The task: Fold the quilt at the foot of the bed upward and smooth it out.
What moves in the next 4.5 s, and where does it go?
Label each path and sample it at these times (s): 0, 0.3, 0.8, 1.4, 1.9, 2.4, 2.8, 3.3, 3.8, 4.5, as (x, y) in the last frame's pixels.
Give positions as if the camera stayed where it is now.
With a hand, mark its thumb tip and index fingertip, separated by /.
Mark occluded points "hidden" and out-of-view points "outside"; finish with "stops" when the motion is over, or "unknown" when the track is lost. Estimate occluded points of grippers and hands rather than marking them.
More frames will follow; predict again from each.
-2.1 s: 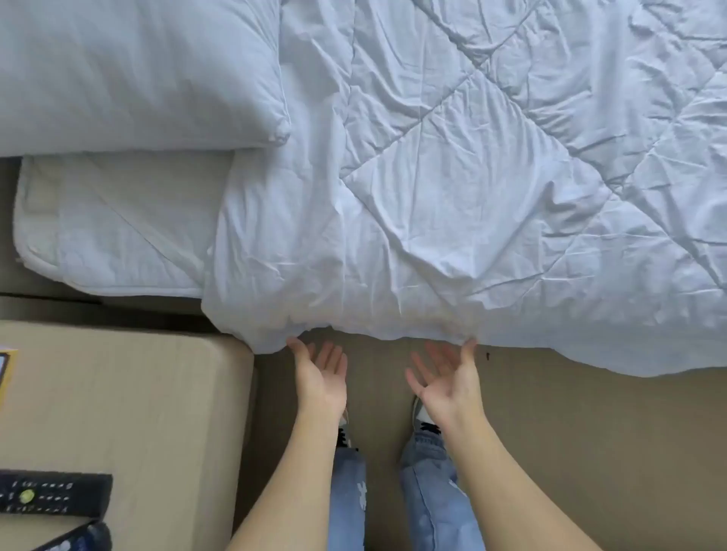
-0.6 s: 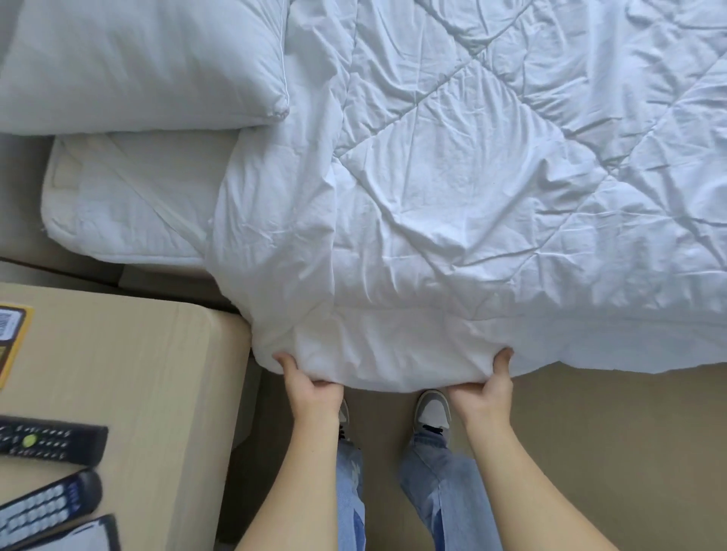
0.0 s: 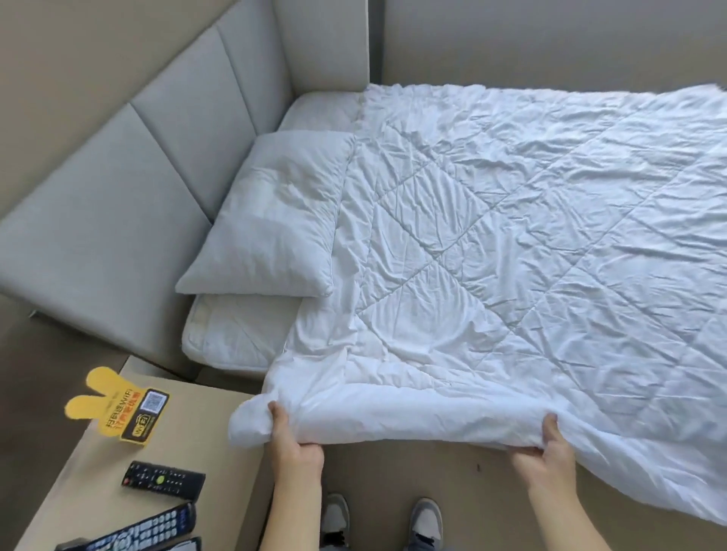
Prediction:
white quilt: (528, 256) (596, 218) (585, 124) (555, 85) (502, 129) (483, 167) (461, 171) outside stops
left hand: (274, 395)/(286, 387) (295, 323)/(294, 327) (307, 171)/(305, 190) (345, 103)/(345, 121) (367, 94)/(363, 107) (400, 167)/(384, 158) (401, 176)/(385, 167) (436, 127)/(421, 107) (526, 7)/outside outside
right hand: (546, 403)/(527, 396) (611, 321)/(585, 329) (584, 184)/(585, 186) (548, 95)/(554, 97) (517, 95)/(524, 97) (459, 151)/(468, 148) (446, 170)/(454, 159) (476, 120)/(492, 106) (594, 13)/outside outside

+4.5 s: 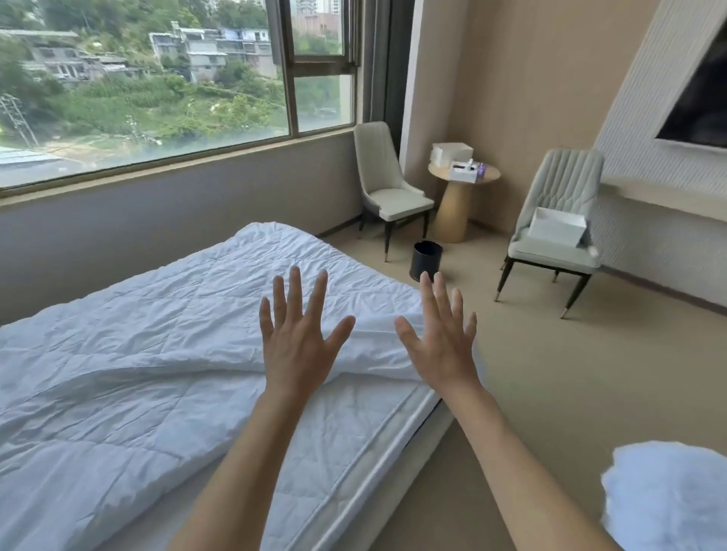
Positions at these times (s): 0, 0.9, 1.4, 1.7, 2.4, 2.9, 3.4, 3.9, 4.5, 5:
white quilt: (182, 352) (182, 352) (182, 352) (182, 352) (182, 352) (341, 322) (353, 297) (351, 272) (333, 245) (303, 247)
left hand: (348, 316)/(319, 272) (529, 240)/(507, 216) (474, 244)/(442, 236) (426, 267)/(394, 270) (391, 336)/(382, 362) (395, 353)/(399, 364) (399, 325)/(404, 330) (375, 310)/(373, 317) (343, 268)/(341, 267) (305, 241)/(305, 240)
right hand: (398, 315)/(424, 274) (557, 248)/(574, 229) (491, 239)/(487, 221) (444, 253)/(435, 234) (417, 294)/(413, 306) (440, 345)/(432, 365) (457, 341)/(439, 348) (456, 304)/(449, 308) (409, 234)/(411, 232) (359, 217)/(369, 215)

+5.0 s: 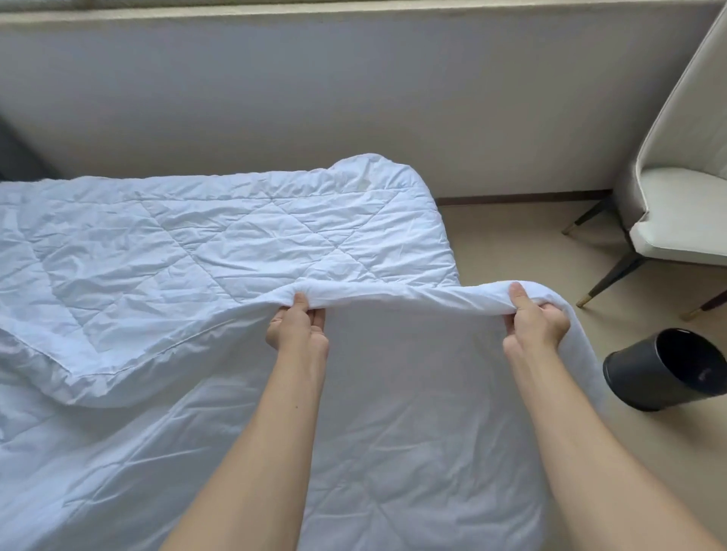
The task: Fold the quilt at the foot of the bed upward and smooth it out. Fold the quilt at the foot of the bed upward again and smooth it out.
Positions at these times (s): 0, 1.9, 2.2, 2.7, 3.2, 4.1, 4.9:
white quilt: (250, 335) hidden (232, 319) (205, 308) (205, 313) (215, 327) (213, 321)

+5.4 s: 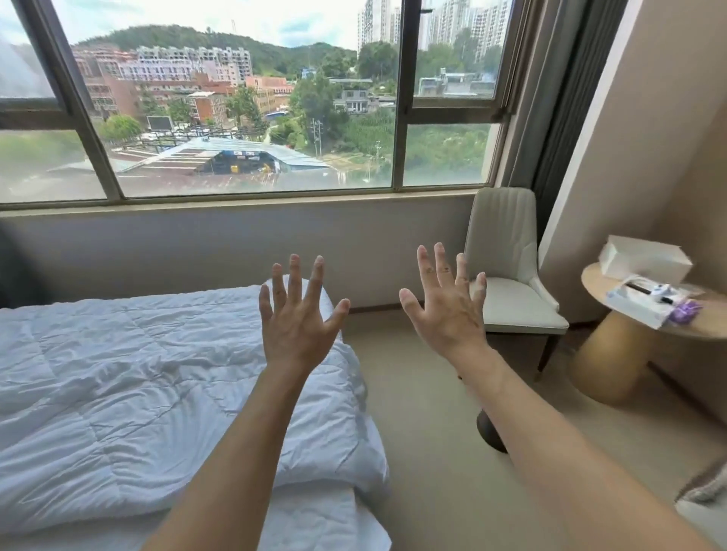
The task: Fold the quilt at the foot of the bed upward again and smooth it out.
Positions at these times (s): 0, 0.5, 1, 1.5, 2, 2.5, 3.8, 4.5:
white quilt: (170, 398) (170, 398) (170, 398) (170, 398) (170, 398) (170, 398) (170, 398) (209, 309)
left hand: (343, 302)/(317, 258) (439, 263)/(412, 233) (402, 230)/(383, 215) (371, 206)/(355, 198) (310, 203)/(295, 201) (271, 219)/(259, 224) (291, 267)/(292, 275) (291, 280)/(286, 285)
right hand: (406, 290)/(424, 248) (490, 261)/(501, 229) (435, 230)/(437, 215) (392, 200)/(388, 191) (325, 195)/(317, 188) (274, 206)/(261, 203) (244, 267)/(241, 281) (264, 275)/(276, 275)

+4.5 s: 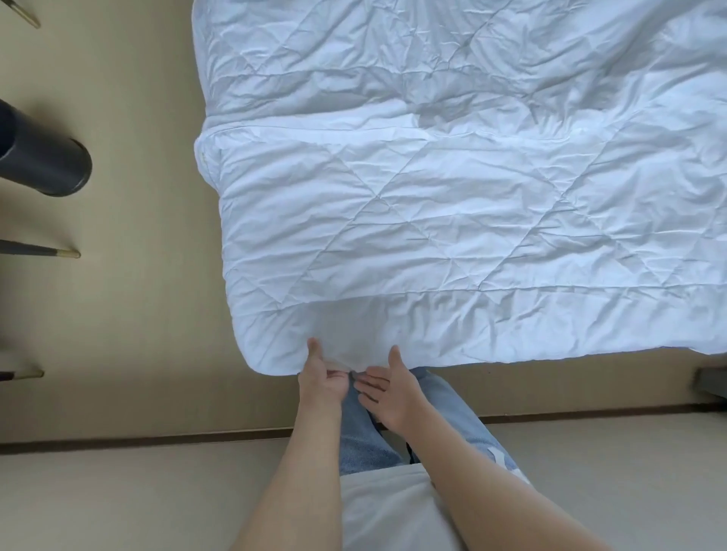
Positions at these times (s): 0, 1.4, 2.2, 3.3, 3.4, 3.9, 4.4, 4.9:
white quilt: (488, 159) (486, 130) (450, 85) (415, 77) (419, 85) (390, 107) (397, 111) (446, 65)
left hand: (317, 335)/(334, 335) (173, 272)/(182, 279) (163, 112)/(168, 109) outside outside outside outside (315, 66)/(296, 50)
right hand: (391, 346)/(361, 373) (479, 247)/(477, 250) (481, 76)/(485, 82) outside outside outside outside (382, 53)/(403, 46)

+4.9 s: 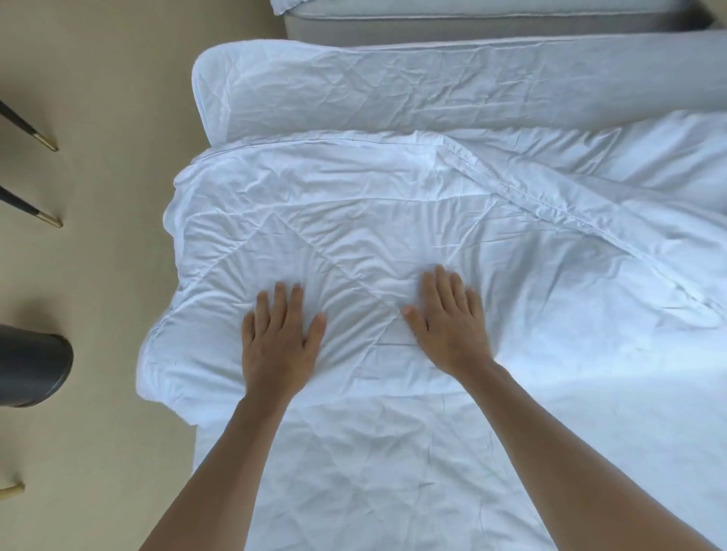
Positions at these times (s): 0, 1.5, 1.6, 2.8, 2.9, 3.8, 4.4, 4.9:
white quilt: (477, 261) outside outside outside outside outside outside (681, 213)
left hand: (318, 319)/(295, 290) outside outside outside outside outside outside (622, 170)/(595, 153)
right hand: (409, 302)/(431, 274) outside outside outside outside outside outside outside

